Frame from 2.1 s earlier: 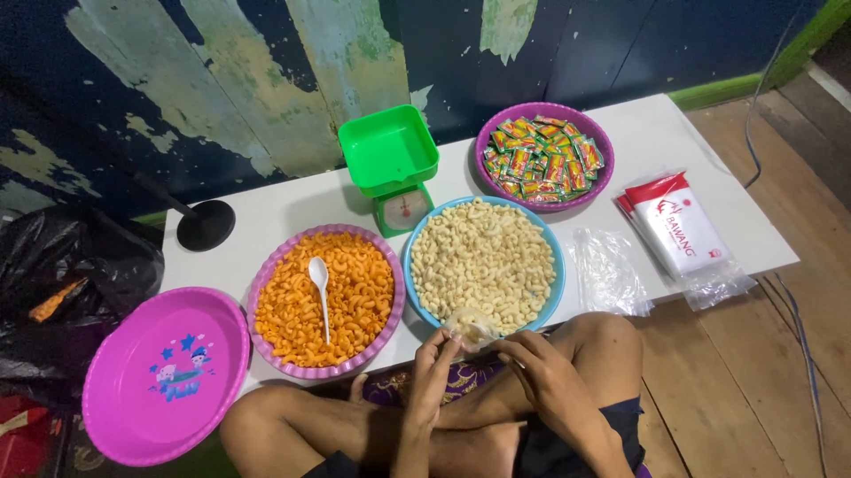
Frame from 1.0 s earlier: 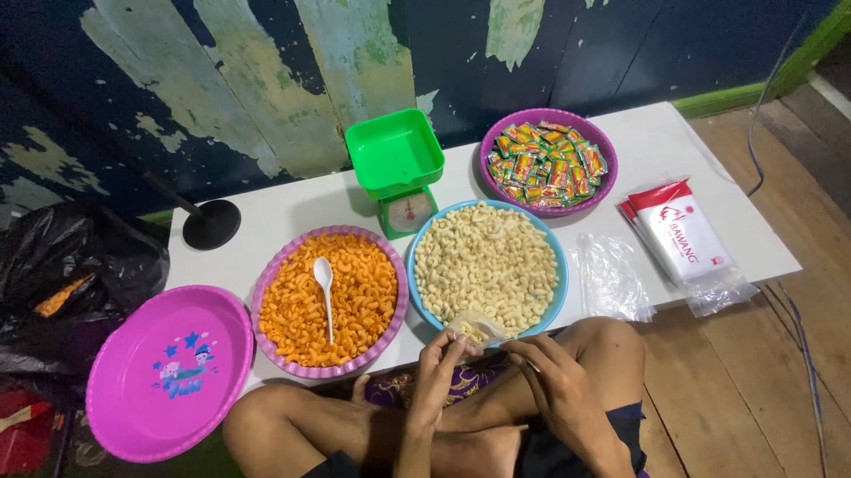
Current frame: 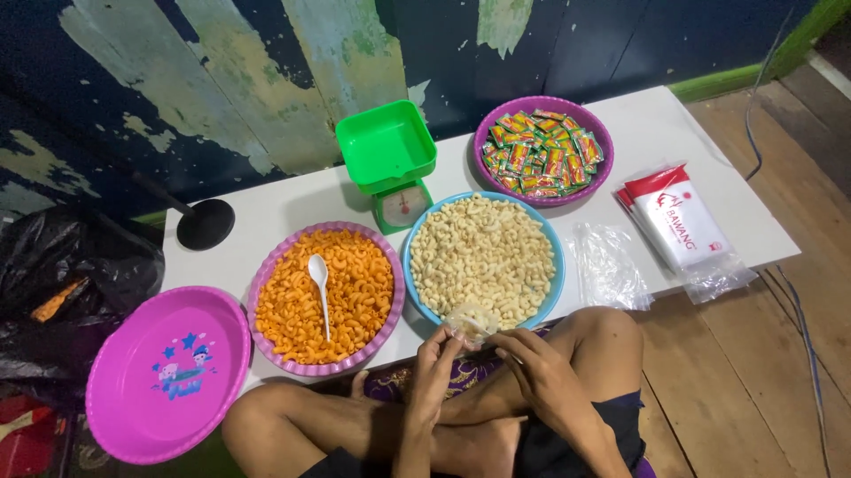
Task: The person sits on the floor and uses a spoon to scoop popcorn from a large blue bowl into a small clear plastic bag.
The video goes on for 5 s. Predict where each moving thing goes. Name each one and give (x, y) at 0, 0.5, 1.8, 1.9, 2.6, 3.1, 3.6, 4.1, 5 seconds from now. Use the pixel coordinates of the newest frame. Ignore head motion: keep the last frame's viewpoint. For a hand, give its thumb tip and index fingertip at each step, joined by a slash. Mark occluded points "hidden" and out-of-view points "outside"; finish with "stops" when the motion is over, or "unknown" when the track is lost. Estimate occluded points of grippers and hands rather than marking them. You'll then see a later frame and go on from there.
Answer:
white plastic spoon: (496, 339) (500, 332) (499, 337) (504, 332) (498, 334) (503, 332) (497, 334) (487, 334) (541, 269)
right hand: (504, 358)/(489, 341) (513, 360)/(504, 339) (517, 363)/(504, 339) (516, 365)/(499, 338) (507, 368)/(496, 342) (515, 367)/(499, 341) (506, 366)/(493, 340) (500, 351)/(490, 335) (554, 271)/(543, 270)

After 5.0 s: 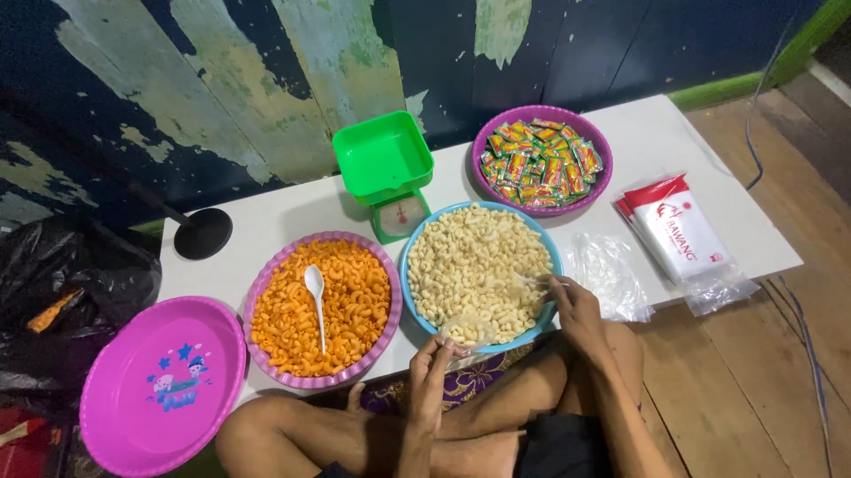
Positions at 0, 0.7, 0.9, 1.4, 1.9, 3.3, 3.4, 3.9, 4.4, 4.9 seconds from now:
white plastic spoon: (539, 280) (540, 285) (541, 286) (537, 289) (529, 314) (494, 340) (496, 339) (498, 339) (536, 322) (543, 315)
left hand: (449, 344)/(458, 358) (449, 345)/(460, 353) (450, 345)/(461, 353) (451, 344)/(460, 355) (449, 344)/(460, 350) (457, 352)/(471, 345) (456, 351)/(466, 356) (457, 348)/(468, 351) (452, 347)/(462, 354) (450, 346)/(461, 346)
right hand: (552, 282)/(540, 281) (569, 283)/(551, 281) (569, 284)/(551, 284) (565, 287)/(548, 286) (581, 307)/(555, 308) (508, 357)/(499, 343) (512, 355)/(504, 341) (516, 356)/(509, 342) (571, 329)/(557, 327) (564, 299)/(549, 309)

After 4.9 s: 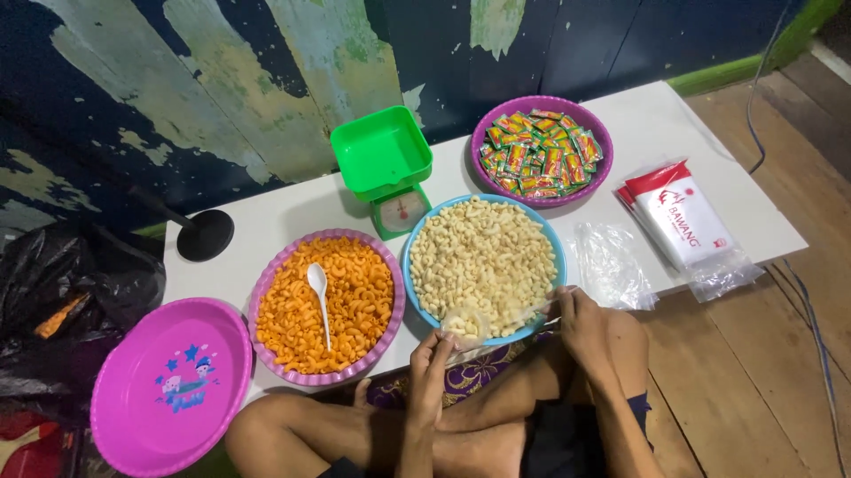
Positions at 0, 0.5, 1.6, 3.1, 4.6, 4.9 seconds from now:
white plastic spoon: (543, 305) (536, 301) (541, 303) (488, 338) stops
right hand: (563, 289)/(549, 299) (551, 299)/(537, 300) (568, 309)/(551, 302) (505, 360)/(491, 340) (496, 347)/(490, 334) (505, 350)/(493, 329)

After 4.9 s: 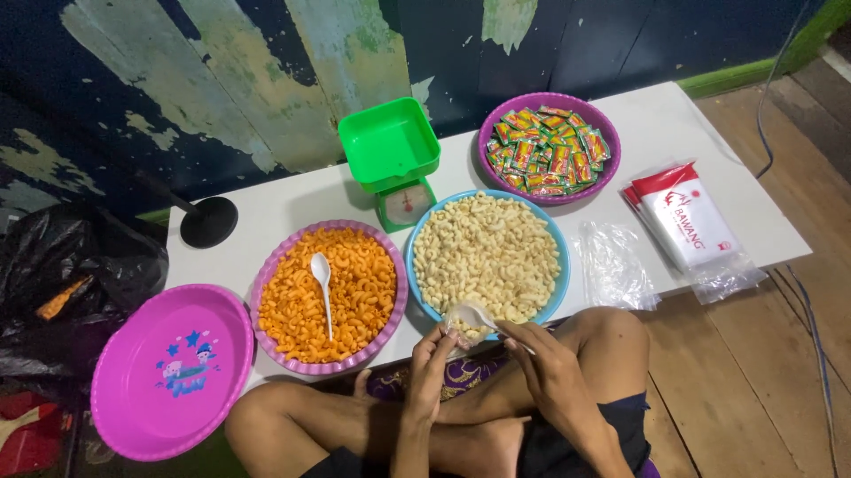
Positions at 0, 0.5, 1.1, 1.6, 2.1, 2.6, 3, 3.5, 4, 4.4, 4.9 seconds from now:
left hand: (454, 334)/(469, 334) (454, 334)/(468, 335) (465, 338)/(471, 319) (467, 336)/(476, 328) (463, 334)/(472, 339) (458, 332)/(470, 322) (456, 335)/(468, 327) (455, 334)/(467, 335) (457, 334)/(458, 336) (452, 335)/(456, 339) (447, 334)/(451, 340)
right hand: (509, 346)/(498, 324) (512, 349)/(503, 338) (501, 349)/(496, 343) (504, 344)/(498, 335) (505, 343)/(496, 328) (502, 342)/(495, 329) (504, 336)/(498, 325) (496, 336)/(489, 327) stops

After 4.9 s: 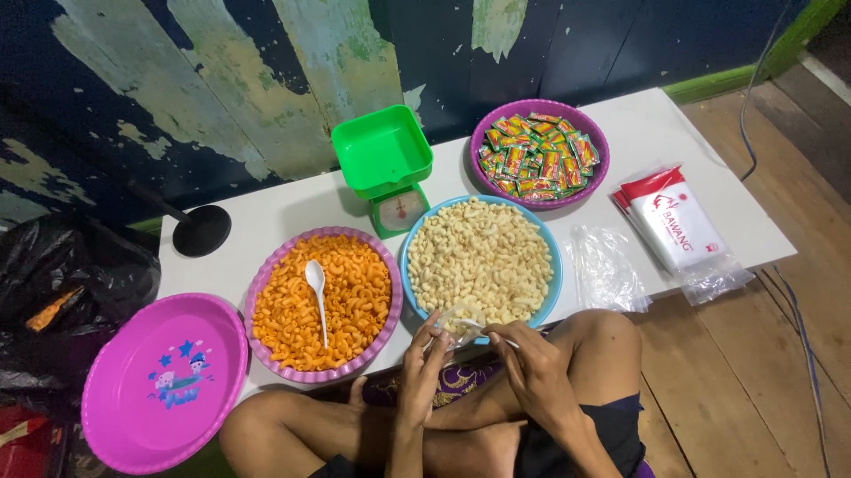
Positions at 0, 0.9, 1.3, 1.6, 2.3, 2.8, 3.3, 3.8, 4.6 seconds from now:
white plastic spoon: (487, 331) (537, 299) (542, 293) (547, 293) (536, 296) (540, 295) (498, 321) (549, 294) (538, 308)
left hand: (446, 338)/(449, 345) (444, 335)/(452, 334) (441, 336)/(447, 318) (443, 334)/(449, 331) (449, 336)/(458, 343) stops
right hand: (492, 341)/(487, 332) (543, 283)/(535, 290) (563, 290)/(549, 291) (571, 291)/(557, 290) (564, 294)/(549, 294) (577, 295)/(561, 294) (520, 327)/(510, 317) (569, 298)/(562, 293) (572, 308)/(553, 314)

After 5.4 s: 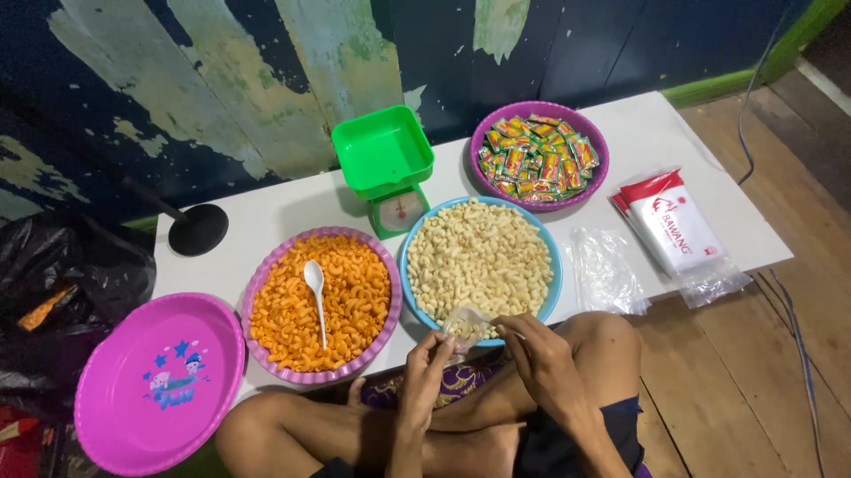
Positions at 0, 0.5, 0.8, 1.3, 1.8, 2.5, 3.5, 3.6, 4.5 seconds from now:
white plastic spoon: (493, 324) (489, 335) (516, 317) (535, 291) (542, 283) (538, 288) (504, 321) (495, 321) (491, 338)
right hand: (503, 334)/(496, 324) (502, 337)/(498, 333) (545, 324)/(532, 333) (537, 289)/(529, 288) (568, 283)/(553, 281) (564, 287)/(549, 285) (518, 318)/(507, 315) (507, 323)/(499, 318) (508, 351)/(498, 339)

